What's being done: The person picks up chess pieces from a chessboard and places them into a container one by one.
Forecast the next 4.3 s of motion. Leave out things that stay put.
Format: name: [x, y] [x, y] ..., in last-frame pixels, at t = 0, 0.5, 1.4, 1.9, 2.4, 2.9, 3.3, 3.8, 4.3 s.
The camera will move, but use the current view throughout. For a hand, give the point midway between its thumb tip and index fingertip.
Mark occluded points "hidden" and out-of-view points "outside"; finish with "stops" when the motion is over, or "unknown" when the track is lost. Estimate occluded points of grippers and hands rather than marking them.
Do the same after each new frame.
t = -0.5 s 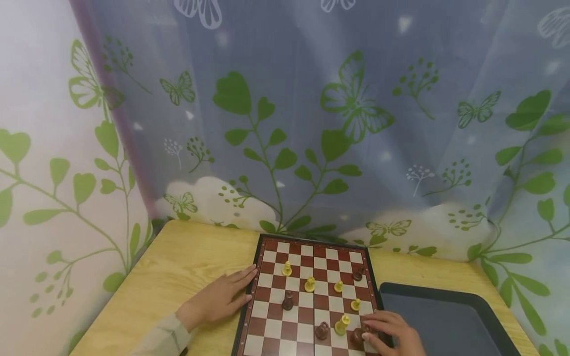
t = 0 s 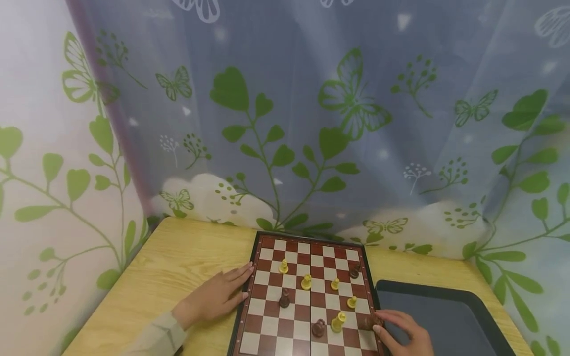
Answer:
dark brown chess piece: [367, 322] [391, 317] [408, 311] [406, 314] [406, 313] [406, 316] stops
right hand: [368, 309] [386, 300] [403, 296] [401, 298] [402, 298] [401, 302] [404, 302] [402, 300] [390, 292]

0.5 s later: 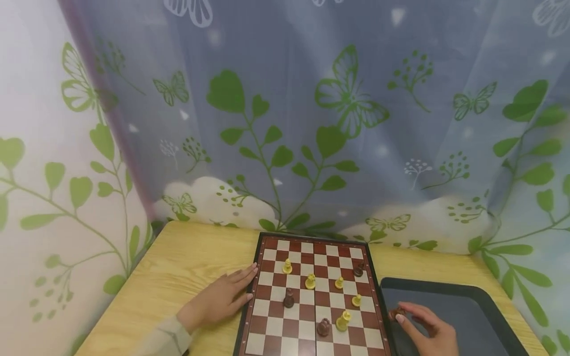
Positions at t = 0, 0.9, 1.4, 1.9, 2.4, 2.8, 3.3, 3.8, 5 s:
dark brown chess piece: [396, 314] [414, 308] [412, 311] [411, 310] [412, 314] stops
right hand: [391, 298] [409, 293] [407, 295] [408, 295] [407, 299] [409, 300] [408, 297] [395, 290] [352, 294]

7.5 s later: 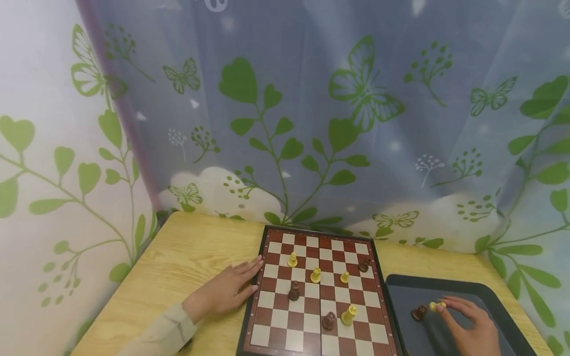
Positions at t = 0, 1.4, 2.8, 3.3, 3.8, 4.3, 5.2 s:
small yellow chess pawn: [436, 307] [444, 315] [441, 353] stops
right hand: [431, 295] [435, 301] [416, 295] [390, 280] [371, 257] [361, 253] [364, 251]

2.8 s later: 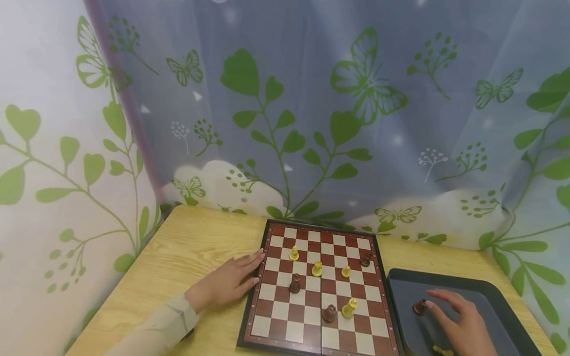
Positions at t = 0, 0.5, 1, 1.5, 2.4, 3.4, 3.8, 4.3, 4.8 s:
dark brown chess piece: [366, 260] [366, 260] [366, 260] [366, 260] [369, 256] [420, 277] [424, 284] [425, 290] [432, 297]
right hand: [418, 290] [392, 275] [373, 252] [362, 248] [366, 246] [414, 266] [419, 272] [420, 278] [427, 283]

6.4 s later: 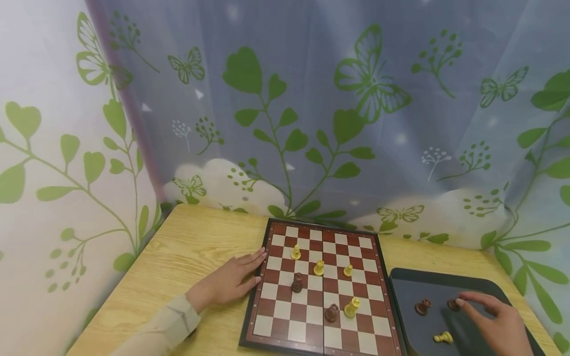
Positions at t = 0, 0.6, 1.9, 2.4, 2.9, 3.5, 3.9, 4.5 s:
dark brown chess piece: [454, 305] [461, 307] [467, 318] stops
tall yellow chess piece: [352, 308] [352, 308] [352, 308] [352, 309] [353, 312] [379, 306] [397, 306] [428, 301]
right hand: [448, 289] [456, 289] [350, 293] [348, 299] [349, 302] [375, 296] [394, 293] [423, 290]

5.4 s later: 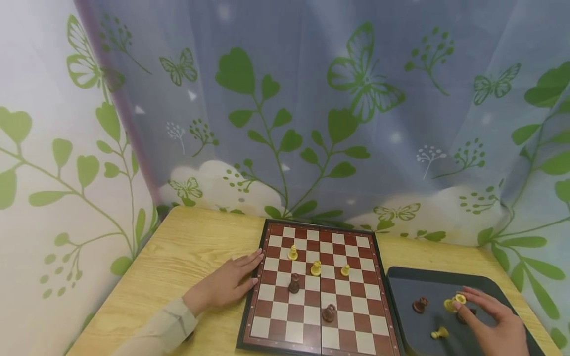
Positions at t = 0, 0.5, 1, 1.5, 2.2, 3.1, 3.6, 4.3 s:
right hand: [448, 289] [449, 288] [445, 283] [444, 282] [448, 276] [381, 259] [347, 260] [342, 263]

